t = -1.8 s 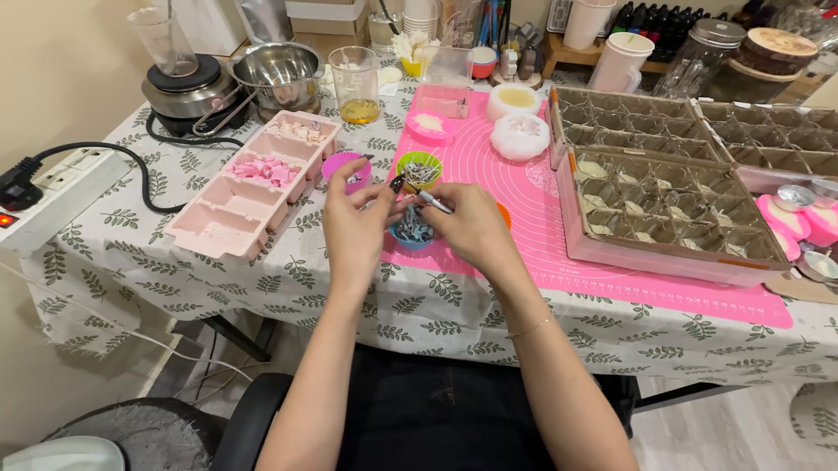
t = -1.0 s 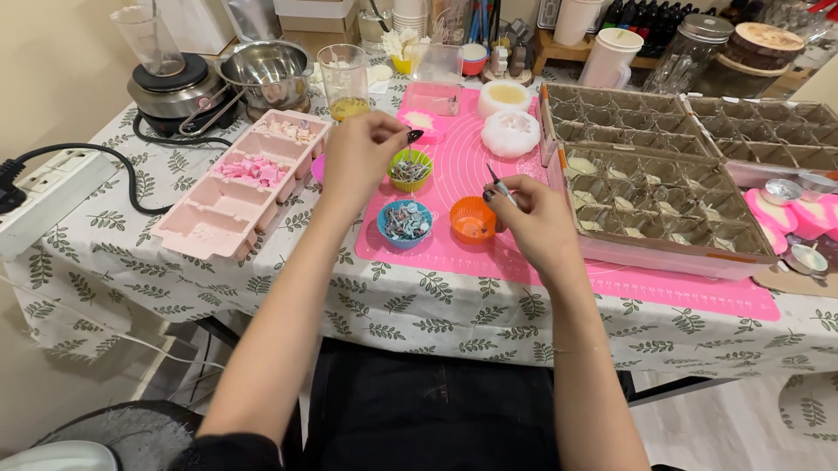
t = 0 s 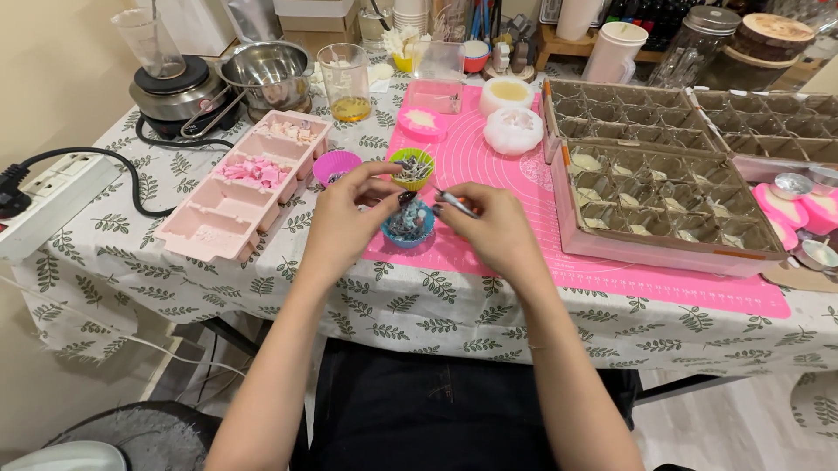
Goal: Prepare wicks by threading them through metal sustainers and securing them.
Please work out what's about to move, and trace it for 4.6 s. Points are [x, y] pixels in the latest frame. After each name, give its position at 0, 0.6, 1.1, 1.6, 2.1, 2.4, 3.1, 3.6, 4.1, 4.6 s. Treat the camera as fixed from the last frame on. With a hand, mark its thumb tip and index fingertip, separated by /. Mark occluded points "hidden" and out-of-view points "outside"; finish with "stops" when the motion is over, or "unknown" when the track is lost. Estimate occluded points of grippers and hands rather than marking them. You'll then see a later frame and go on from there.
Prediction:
slim metal craft tool: [456, 203] [423, 205] [434, 207] [436, 200] [469, 185] [488, 181] [508, 177] [495, 176] [498, 178] [506, 181]
short wick with metal sustainer: hidden hidden hidden hidden [454, 196] [467, 193] [490, 195] [481, 193] [478, 193] [472, 193]
left hand: [397, 201]/[398, 168] [388, 198]/[379, 168] [382, 196]/[374, 167] [380, 196]/[371, 170] [392, 201]/[389, 181] [459, 194]/[452, 167] [472, 189]/[471, 162] [465, 191]/[451, 157] [461, 190]/[449, 158] [461, 191]/[451, 166]
right hand: [440, 210]/[442, 202] [411, 215]/[414, 194] [424, 213]/[431, 203] [430, 209]/[432, 205] [462, 196]/[457, 195] [485, 196]/[476, 197] [504, 191]/[496, 195] [493, 195]/[490, 197] [492, 203]/[486, 184] [488, 197]/[491, 167]

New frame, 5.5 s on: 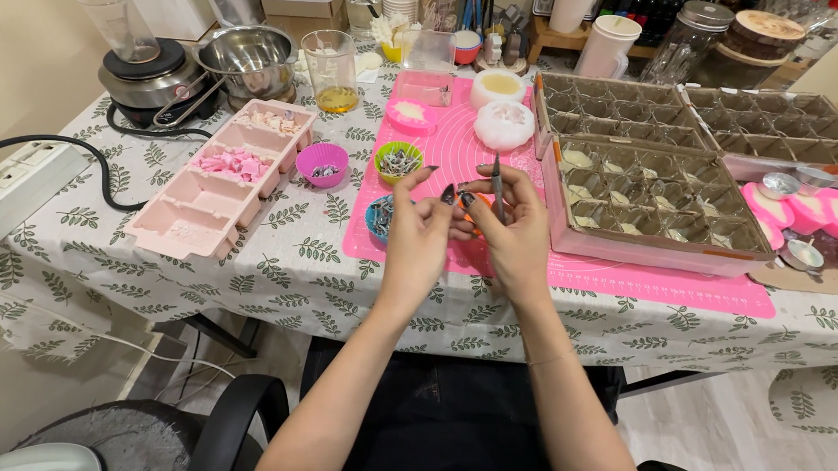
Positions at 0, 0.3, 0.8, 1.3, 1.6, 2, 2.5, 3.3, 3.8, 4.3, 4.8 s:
slim metal craft tool: [498, 190] [509, 223] [503, 226] [507, 225] [507, 229] [514, 219] [510, 220] [507, 228] [509, 227] stops
short wick with metal sustainer: [457, 194] [441, 187] [458, 194] [461, 196] [460, 196] [460, 194] [450, 194] [457, 198] [457, 194] [455, 196] [463, 194]
left hand: [445, 201]/[431, 174] [433, 200]/[411, 160] [445, 204]/[431, 165] [448, 207]/[436, 164] [449, 205]/[435, 163] [447, 204]/[434, 162] [439, 203]/[424, 163] [445, 208]/[433, 166] [446, 206]/[433, 169] [444, 204]/[427, 166] [451, 205]/[424, 159]
right hand: [474, 200]/[483, 171] [487, 204]/[476, 178] [484, 222]/[466, 186] [486, 218]/[471, 192] [484, 216]/[470, 190] [494, 216]/[477, 190] [498, 221]/[479, 199] [483, 221]/[468, 192] [479, 223]/[464, 188] [490, 215]/[474, 188] [492, 216]/[490, 197]

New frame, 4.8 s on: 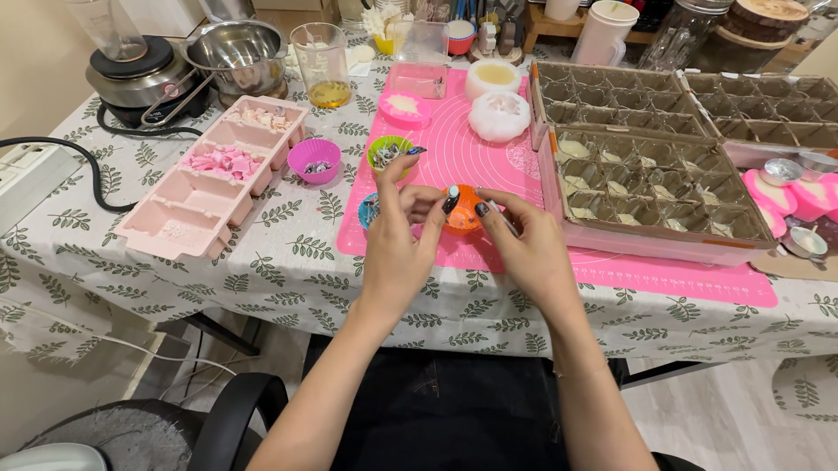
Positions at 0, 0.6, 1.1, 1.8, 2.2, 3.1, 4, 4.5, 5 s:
slim metal craft tool: [508, 220] [491, 203] [489, 199] [485, 185] [493, 178] [499, 200] [428, 174] [416, 159] [446, 153]
short wick with metal sustainer: [454, 192] [439, 180] [424, 179] [446, 182] [453, 188] [379, 147] hidden hidden hidden
left hand: [442, 204]/[413, 158] [439, 200]/[444, 166] [425, 198]/[429, 167] [446, 194]/[447, 177] [437, 196]/[442, 187] [370, 153]/[371, 139] [376, 212]/[374, 180] [368, 217]/[362, 183] [402, 207]/[379, 168]
right hand: [485, 213]/[484, 194] [478, 207]/[482, 206] [475, 215]/[480, 212] [472, 198]/[469, 212] [478, 188]/[473, 200] [503, 210]/[501, 183] [414, 185]/[420, 176] [402, 176]/[406, 167] [422, 164]/[422, 164]

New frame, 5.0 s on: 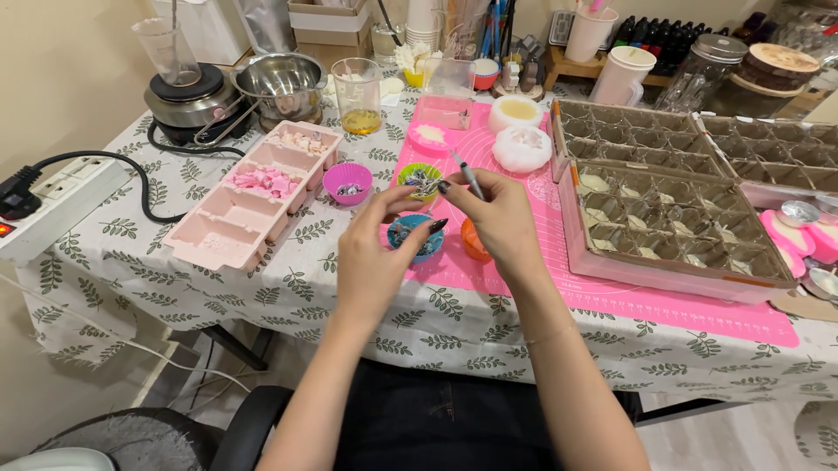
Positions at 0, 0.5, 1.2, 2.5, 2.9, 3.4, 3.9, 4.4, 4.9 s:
slim metal craft tool: [470, 178] [509, 191] [515, 190] [504, 247] [504, 249] [506, 249] [521, 238] [516, 244] [509, 242]
short wick with metal sustainer: [429, 187] [452, 212] [465, 221] [466, 214] [463, 219] [464, 220] [399, 177] hidden hidden
left hand: [430, 226]/[410, 189] [460, 224]/[430, 179] [446, 210]/[440, 180] [455, 220]/[441, 185] [454, 219]/[439, 181] [456, 223]/[438, 185] [386, 175]/[377, 143] [410, 157]/[411, 140] [408, 223]/[422, 191]
right hand: [448, 187]/[447, 187] [486, 201]/[483, 200] [492, 204]/[490, 199] [486, 242]/[477, 213] [485, 244]/[474, 215] [487, 242]/[473, 218] [517, 245]/[498, 210] [512, 251]/[491, 225] [508, 248]/[486, 222]

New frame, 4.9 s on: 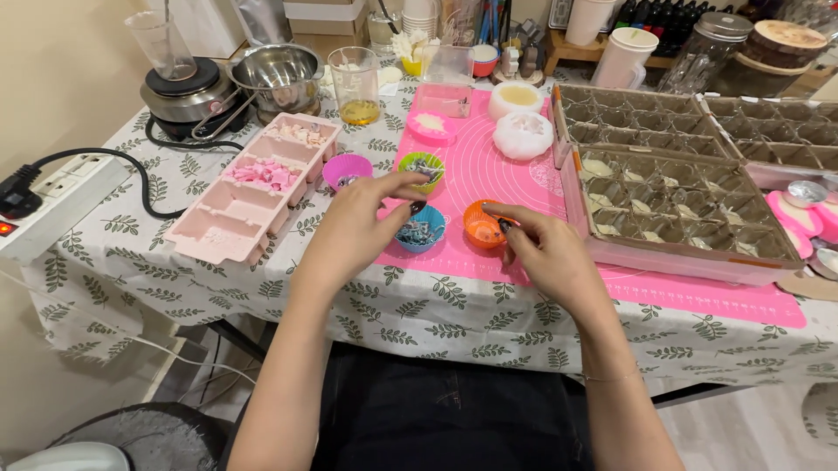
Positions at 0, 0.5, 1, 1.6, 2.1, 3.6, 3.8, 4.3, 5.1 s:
slim metal craft tool: [511, 226] [518, 230] [523, 229] [514, 215] [520, 213] [530, 231] stops
left hand: [409, 208]/[423, 175] [446, 239]/[437, 189] [438, 225]/[437, 185] [425, 190]/[411, 156] [357, 164]/[328, 139] [458, 180]/[444, 133] [482, 201]/[485, 152] [469, 187]/[469, 133] [408, 215]/[413, 171]
right hand: [510, 232]/[487, 207] [505, 228]/[500, 206] [507, 224]/[502, 199] [505, 216]/[492, 199] [519, 222]/[509, 204] [517, 228]/[518, 205] stops

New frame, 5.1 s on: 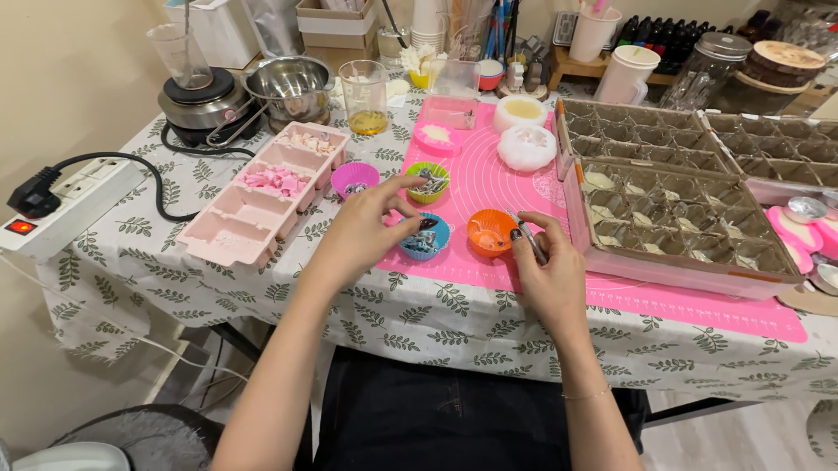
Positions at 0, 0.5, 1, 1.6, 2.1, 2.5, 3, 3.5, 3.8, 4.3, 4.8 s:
slim metal craft tool: [532, 242] [530, 237] [519, 212] [504, 189] [503, 197] [501, 199] [496, 192] [507, 194] [510, 197] [509, 207] [513, 222]
small round metal sustainer: hidden hidden hidden hidden hidden hidden hidden hidden hidden [376, 149] [442, 170]
left hand: [418, 224]/[424, 182] [418, 225]/[425, 186] [392, 172]/[388, 134] [340, 175]/[338, 142] [358, 182]/[365, 148] [368, 164]/[365, 133] [365, 170]/[369, 142] [361, 167]/[368, 155] [365, 174]/[365, 164] [368, 150]/[368, 144] [428, 182]/[433, 168]
right hand: [518, 239]/[522, 220] [521, 239]/[523, 220] [510, 218]/[510, 208] [519, 200]/[503, 180] [517, 205]/[502, 189] [517, 208]/[506, 193] [514, 197]/[497, 186] [520, 204]/[508, 187] [522, 207]/[510, 187] [525, 215]/[510, 198] [513, 233]/[508, 214]

